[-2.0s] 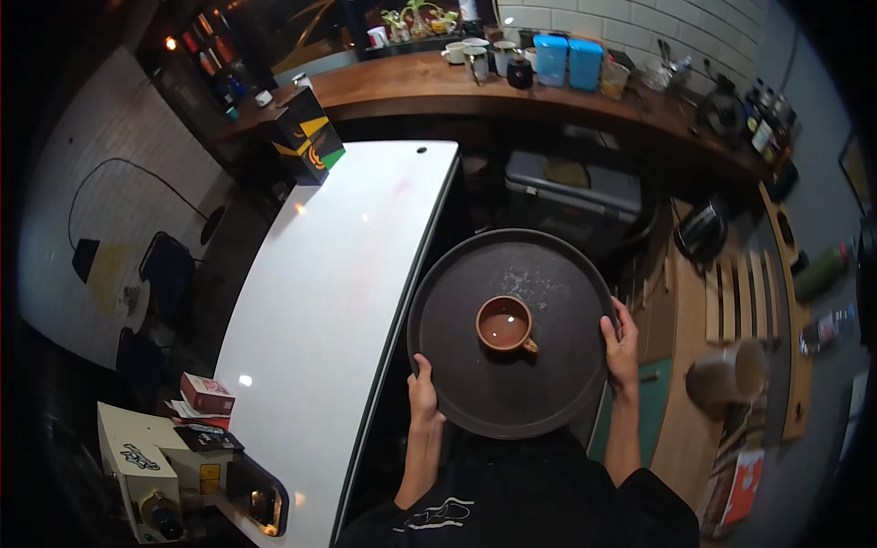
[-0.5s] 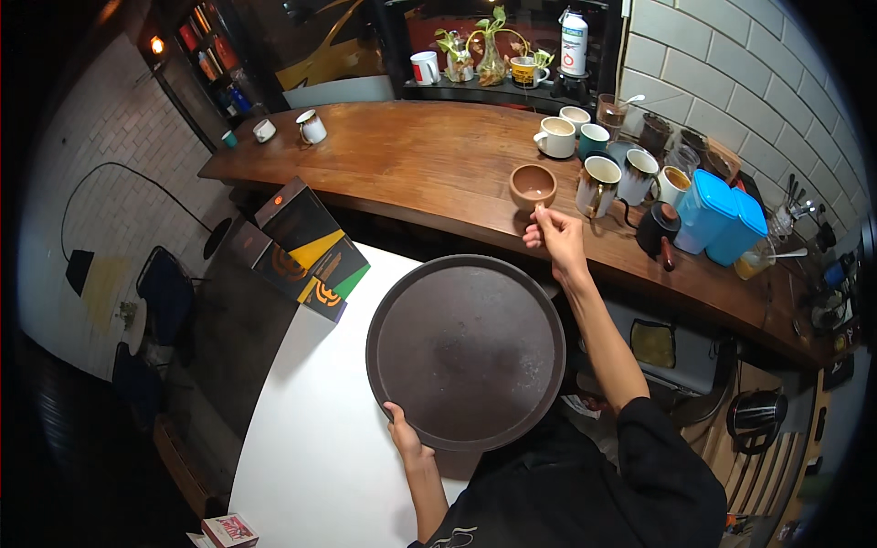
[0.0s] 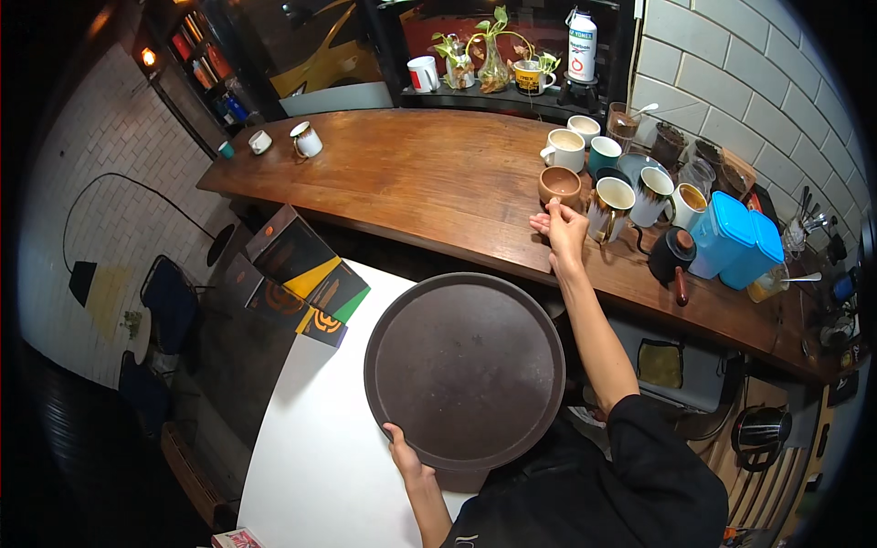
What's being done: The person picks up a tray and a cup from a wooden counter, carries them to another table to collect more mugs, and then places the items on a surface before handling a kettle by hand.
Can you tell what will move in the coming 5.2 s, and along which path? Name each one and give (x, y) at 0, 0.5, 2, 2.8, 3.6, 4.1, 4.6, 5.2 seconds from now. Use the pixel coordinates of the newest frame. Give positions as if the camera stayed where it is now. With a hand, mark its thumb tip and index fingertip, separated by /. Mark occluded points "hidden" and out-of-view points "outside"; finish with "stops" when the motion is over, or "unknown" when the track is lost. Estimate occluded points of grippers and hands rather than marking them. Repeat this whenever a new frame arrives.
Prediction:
round dark brown serving tray: (465, 371) (469, 368) (476, 546) outside outside outside outside outside
small brown cup: (559, 188) (564, 180) (558, 208) stops
left hand: (385, 423)/(404, 414) (387, 423)/(409, 414) outside outside unknown
right hand: (554, 196)/(542, 207) (554, 196)/(550, 198) (465, 489)/(454, 482) outside outside outside outside outside

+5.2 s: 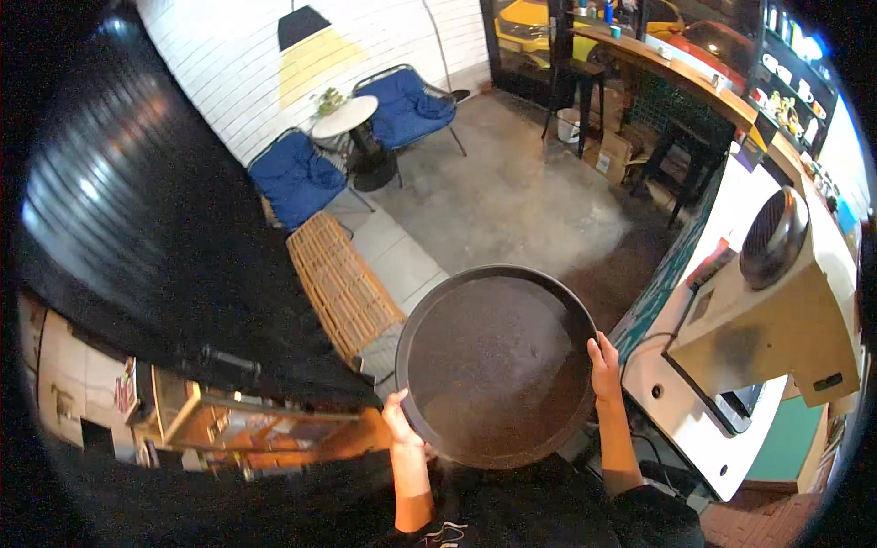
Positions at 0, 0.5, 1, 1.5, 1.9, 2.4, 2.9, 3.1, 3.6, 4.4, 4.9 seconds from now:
round dark brown serving tray: (497, 366) (521, 237) (530, 149) (561, 107) (589, 92) (629, 77) (661, 78) (667, 81) (678, 87) (653, 83) (598, 78)
tall white mug with brown glazed rim and handle: (721, 83) (721, 83) (721, 83) (721, 83) (721, 83) (721, 83) (721, 83) (721, 83) (718, 85) (662, 60) (603, 51)
left hand: (399, 390)/(415, 376) (446, 229)/(461, 230) (474, 141)/(485, 147) (517, 94)/(527, 100) (549, 81)/(556, 87) (595, 66)/(605, 72) (629, 62)/(639, 68) (635, 64)/(645, 69) (647, 71)/(655, 75) (624, 78)/(629, 79) (575, 81)/(577, 80)
right hand: (588, 338)/(586, 330) (600, 245)/(598, 244) (590, 154)/(587, 158) (608, 120)/(606, 124) (631, 106)/(634, 111) (669, 90)/(668, 95) (716, 91)/(722, 94) (720, 93)/(727, 97) (718, 92)/(718, 97) (665, 69)/(666, 73) (609, 59)/(611, 63)

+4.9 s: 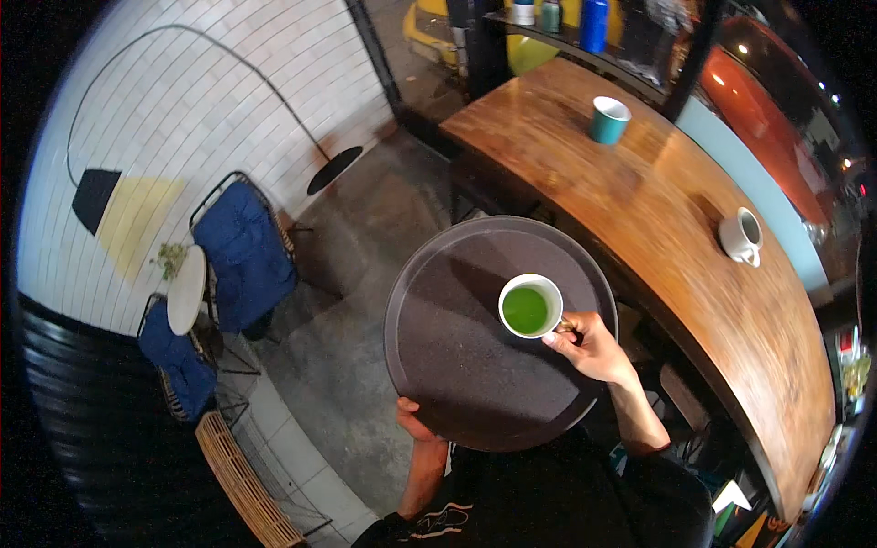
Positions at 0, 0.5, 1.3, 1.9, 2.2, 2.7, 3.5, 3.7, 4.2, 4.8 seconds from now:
round dark brown serving tray: (500, 333) (411, 304) (444, 331) (454, 331) (451, 333) (441, 327) (456, 271) (484, 292) (518, 392) (336, 431)
tall white mug with brown glazed rim and handle: (530, 307) (430, 238) (488, 239) (530, 233) (530, 224) (472, 228) (449, 233) (479, 272) (517, 400) (310, 437)
left hand: (406, 405)/(425, 370) (370, 362)/(379, 346) (409, 365)/(418, 361) (417, 363)/(425, 358) (411, 362)/(421, 359) (394, 355)/(405, 349) (379, 294)/(398, 288) (395, 292)/(419, 286) (450, 296)/(480, 318) (432, 381)/(413, 405)
right hand: (541, 338)/(549, 340) (451, 265)/(463, 268) (496, 239)/(501, 249) (521, 241)/(529, 244) (523, 231)/(528, 233) (489, 237)/(490, 252) (469, 260)/(473, 276) (496, 298)/(499, 308) (502, 482)/(514, 484) (245, 451)/(255, 462)

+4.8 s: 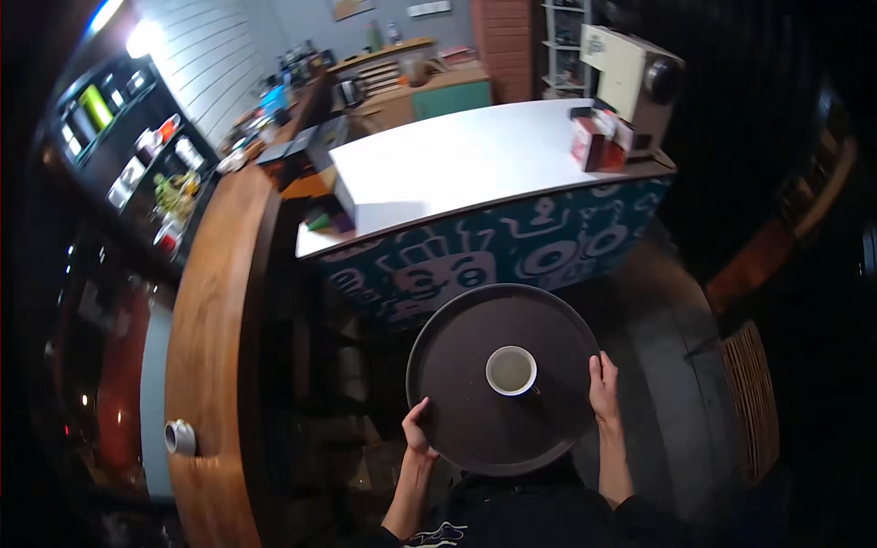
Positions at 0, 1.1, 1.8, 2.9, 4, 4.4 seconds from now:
round dark brown serving tray: (503, 379) (501, 544) (502, 483) (576, 293) (537, 137) (483, 127)
tall white mug with brown glazed rim and handle: (511, 371) outside (524, 491) (594, 284) (539, 132) (482, 122)
left hand: (420, 399)/(442, 390) (471, 438)/(460, 444) (463, 375)/(471, 369) (527, 235)/(520, 260) (494, 152)/(503, 165) (450, 138)/(459, 145)
right hand: (592, 359)/(593, 353) outside outside (693, 340)/(702, 356) (575, 117)/(572, 118) (507, 94)/(505, 92)

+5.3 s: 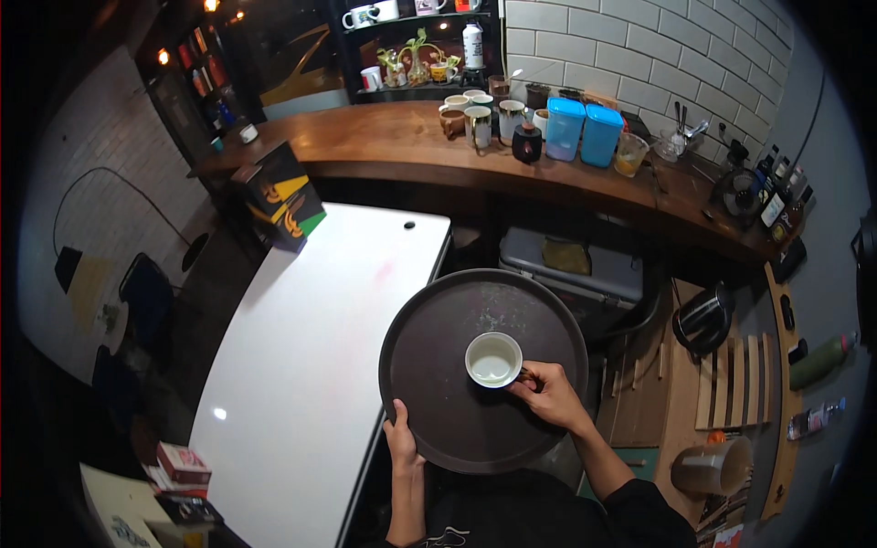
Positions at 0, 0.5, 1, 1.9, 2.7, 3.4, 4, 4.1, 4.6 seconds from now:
round dark brown serving tray: (484, 370) (437, 281) (421, 271) (415, 264) (387, 274) (387, 274) (386, 274) (385, 274) (376, 273)
tall white mug with brown glazed rim and handle: (493, 360) (475, 176) (440, 153) (425, 129) (436, 100) (454, 95) stops
left hand: (396, 399)/(412, 396) (363, 302)/(377, 309) (357, 299)/(372, 305) (355, 296)/(369, 299) (342, 321)/(355, 323) (344, 321)/(356, 322) (343, 323)/(354, 323) (342, 323)/(353, 323) (343, 331)/(352, 327)
right hand: (508, 384)/(530, 386) (481, 207)/(505, 219) (453, 169)/(461, 186) (426, 144)/(430, 158) (427, 107)/(430, 112) (444, 98)/(444, 106) (432, 103)/(454, 101) (427, 102)/(454, 99) (369, 129)/(367, 133)

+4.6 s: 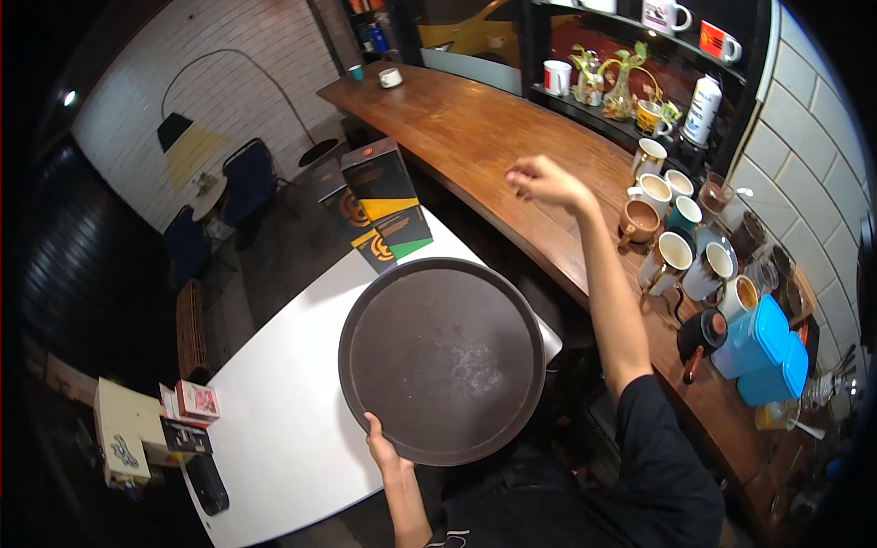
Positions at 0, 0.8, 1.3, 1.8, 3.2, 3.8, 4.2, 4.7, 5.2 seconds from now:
round dark brown serving tray: (441, 362) outside outside outside (156, 446) (153, 369) (173, 323) (196, 255) (234, 186)
left hand: (367, 413)/(386, 404) outside outside outside (140, 448)/(147, 446) (139, 357)/(150, 357) (158, 307)/(173, 311) (185, 246)/(194, 247) (223, 182)/(232, 182)
right hand: (511, 179)/(509, 180) (317, 499)/(316, 490) outside/(261, 540) outside (168, 439)/(176, 435) (164, 381)/(170, 384) (185, 342)/(186, 340) (207, 258)/(208, 265) (241, 193)/(241, 201)

